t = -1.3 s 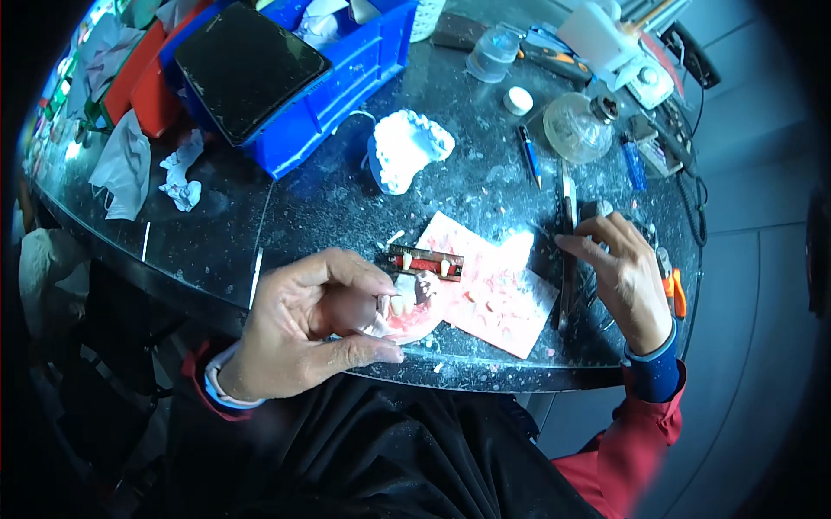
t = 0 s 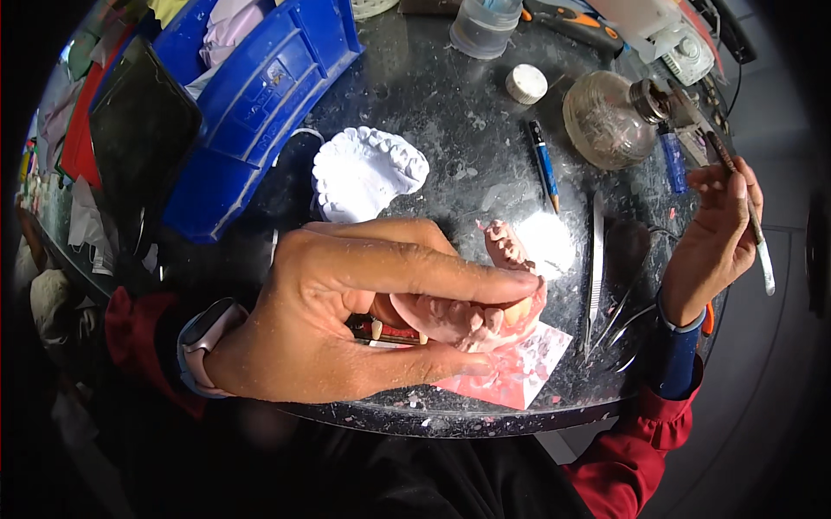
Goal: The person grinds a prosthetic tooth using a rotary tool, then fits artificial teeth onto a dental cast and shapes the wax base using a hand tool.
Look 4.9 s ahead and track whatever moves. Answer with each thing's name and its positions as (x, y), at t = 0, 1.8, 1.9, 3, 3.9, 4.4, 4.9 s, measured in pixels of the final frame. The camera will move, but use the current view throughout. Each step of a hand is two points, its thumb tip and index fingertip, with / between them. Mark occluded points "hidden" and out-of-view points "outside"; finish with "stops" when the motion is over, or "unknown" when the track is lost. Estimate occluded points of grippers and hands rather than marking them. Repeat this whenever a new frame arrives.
pink dental cast with wax base: (491, 311) (484, 324) stops
left hand: (457, 371)/(497, 279) (449, 372)/(493, 230) (447, 370)/(492, 227) (448, 371)/(491, 225) (444, 368)/(489, 224) (443, 371)/(488, 229) (444, 368)/(495, 228)

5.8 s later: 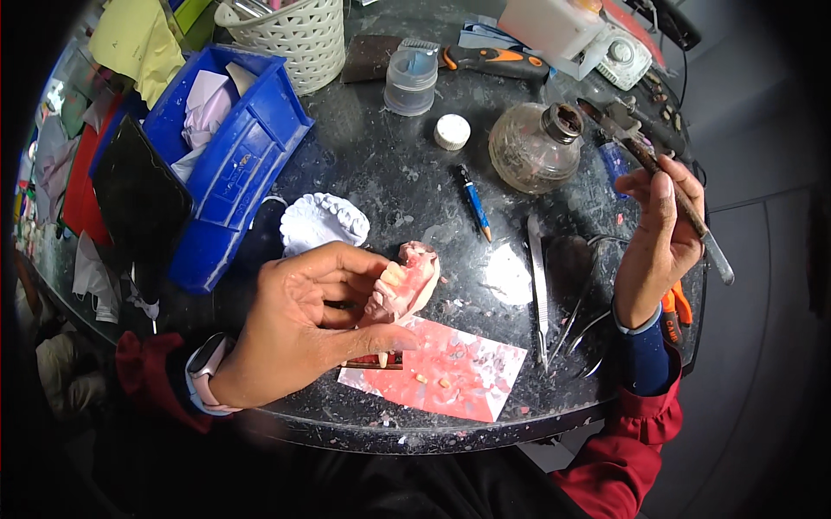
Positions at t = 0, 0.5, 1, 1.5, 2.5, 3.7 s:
pink dental cast with wax base: (403, 288) (416, 290) (431, 310) (428, 314) (417, 305) (447, 302)
wax knife with wooden handle: (660, 176) (664, 180) (539, 373) (525, 373) (661, 179) hidden
left hand: (403, 339)/(398, 277) (407, 343)/(399, 306) (412, 361)/(398, 317) (417, 362)/(400, 323) (406, 356)/(393, 310) (406, 355)/(417, 336)
right hand: (666, 179)/(660, 156) (674, 191)/(669, 160) (532, 427)/(557, 396) (534, 401)/(542, 390) (673, 191)/(665, 162) unknown

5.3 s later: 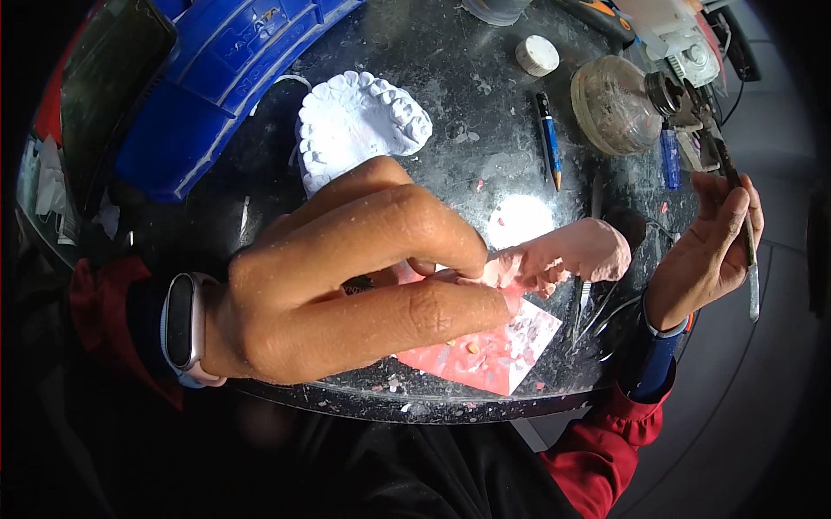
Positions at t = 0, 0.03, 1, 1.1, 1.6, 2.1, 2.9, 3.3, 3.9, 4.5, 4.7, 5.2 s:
pink dental cast with wax base: (535, 266) (535, 267) (550, 257) (532, 264) (533, 263) (503, 257) (514, 280) (511, 278) (503, 271) (514, 273) stops
wax knife with wooden handle: hidden hidden hidden (732, 180) (737, 180) (730, 187) (611, 385) (599, 380) (594, 381) (609, 390) (601, 387) (601, 395)
left hand: (446, 321)/(476, 304) (447, 321)/(476, 305) (444, 302)/(481, 300) (444, 302)/(479, 302) (449, 301)/(482, 298) (435, 296)/(483, 283) (471, 372)/(489, 262) (477, 370)/(489, 262) (470, 356)/(487, 258) (474, 358)/(488, 257) (473, 363)/(490, 259) (474, 360)/(495, 258)

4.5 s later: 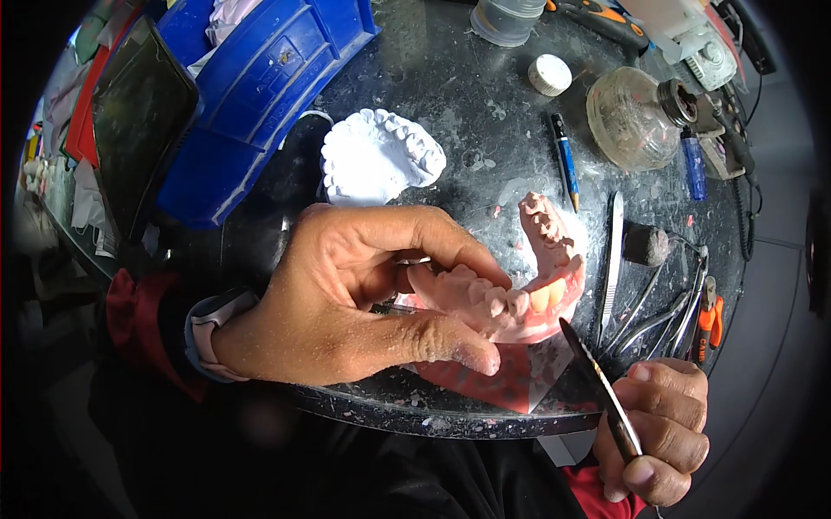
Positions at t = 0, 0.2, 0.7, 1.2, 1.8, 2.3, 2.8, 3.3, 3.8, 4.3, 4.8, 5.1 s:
pink dental cast with wax base: (517, 301) (515, 303) (518, 303) (510, 294) (511, 298) (519, 296) (513, 297) (509, 295) (509, 291) (508, 292) (501, 289) (514, 297)
wax knife with wooden handle: (615, 414) (608, 411) (607, 419) (587, 408) (590, 406) (597, 413) (604, 402) (599, 405) (606, 404) (601, 403) (604, 407) (604, 412)
left hand: (477, 379)/(493, 286) (476, 383)/(494, 287) (477, 381)/(500, 287) (472, 391)/(489, 286) (471, 394)/(489, 295) (476, 397)/(496, 286) (475, 386)/(498, 283) (475, 368)/(492, 282) (475, 372)/(492, 279) (473, 363)/(490, 278) (466, 365)/(481, 276) (477, 377)/(494, 284)
right hand: (580, 513)/(636, 464) (572, 509)/(627, 457) (569, 510)/(626, 467) (548, 483)/(603, 463) (550, 486)/(606, 464) (560, 490)/(611, 469) (563, 475)/(627, 456) (564, 476)/(609, 444) (567, 485)/(631, 457) (569, 477)/(628, 449) (571, 482)/(627, 451) (565, 494)/(631, 459)

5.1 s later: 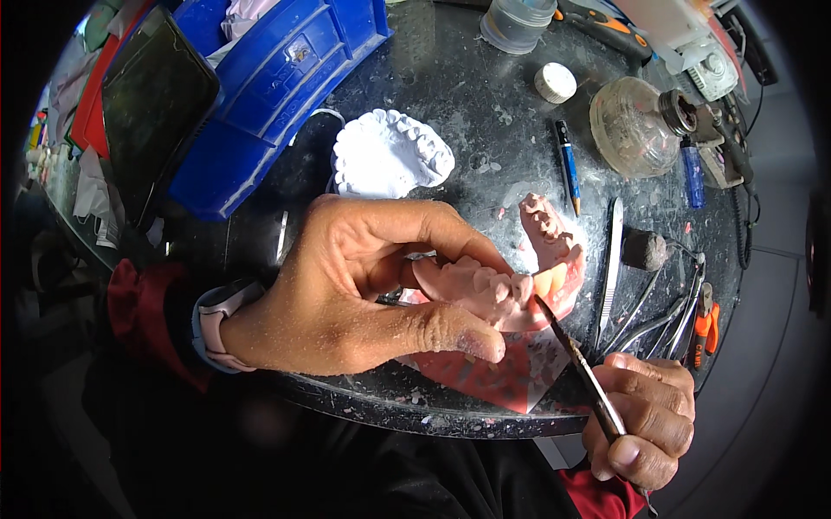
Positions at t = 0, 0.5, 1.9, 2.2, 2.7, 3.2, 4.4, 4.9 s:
pink dental cast with wax base: (517, 289) (511, 290) (516, 304) (515, 304) (512, 303) (509, 302) (430, 340) (441, 364)
wax knife with wooden handle: (602, 404) (624, 399) (663, 348) (664, 350) (667, 331) (678, 348) (575, 308) (575, 308)
left hand: (481, 367)/(498, 278) (475, 365)/(491, 275) (478, 380)/(499, 288) (480, 377)/(496, 286) (477, 360)/(490, 285) (483, 348)/(491, 285) (383, 423)/(404, 268) (392, 423)/(410, 313)
right hand: (565, 486)/(631, 447) (620, 485)/(663, 421) (696, 399)/(698, 351) (683, 391)/(702, 349) (708, 368)/(692, 326) (710, 382)/(693, 336) (496, 371)/(488, 348) (568, 388)/(584, 366)

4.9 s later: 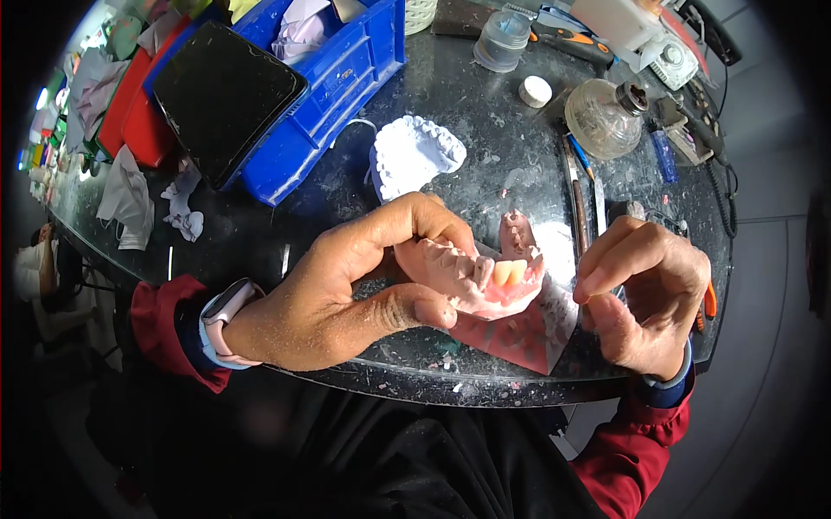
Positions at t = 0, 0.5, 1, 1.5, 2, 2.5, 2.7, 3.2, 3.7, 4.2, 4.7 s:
pink dental cast with wax base: (483, 276) (489, 309) (487, 318) (482, 323) (477, 323) (475, 320) (476, 320) (477, 317) (476, 317) (469, 324) (476, 322)
small artificial tooth: (583, 300) (579, 316) (539, 318) (535, 322) stops
left hand: (454, 318)/(452, 251) (473, 354)/(470, 294) (465, 350)/(460, 301) (456, 369)/(476, 302) (453, 368)/(468, 304) (450, 368)/(470, 299) (452, 370)/(473, 301) (467, 350)/(460, 302) (460, 348)/(451, 300) (448, 373)/(466, 305) (451, 367)/(472, 302)
right hand: (583, 304)/(591, 283) (587, 336)/(605, 306) (553, 328)/(581, 242) (539, 334)/(572, 211) (533, 335)/(572, 182) (530, 339)/(567, 187) (531, 340)/(565, 190) (528, 334)/(571, 179) unknown

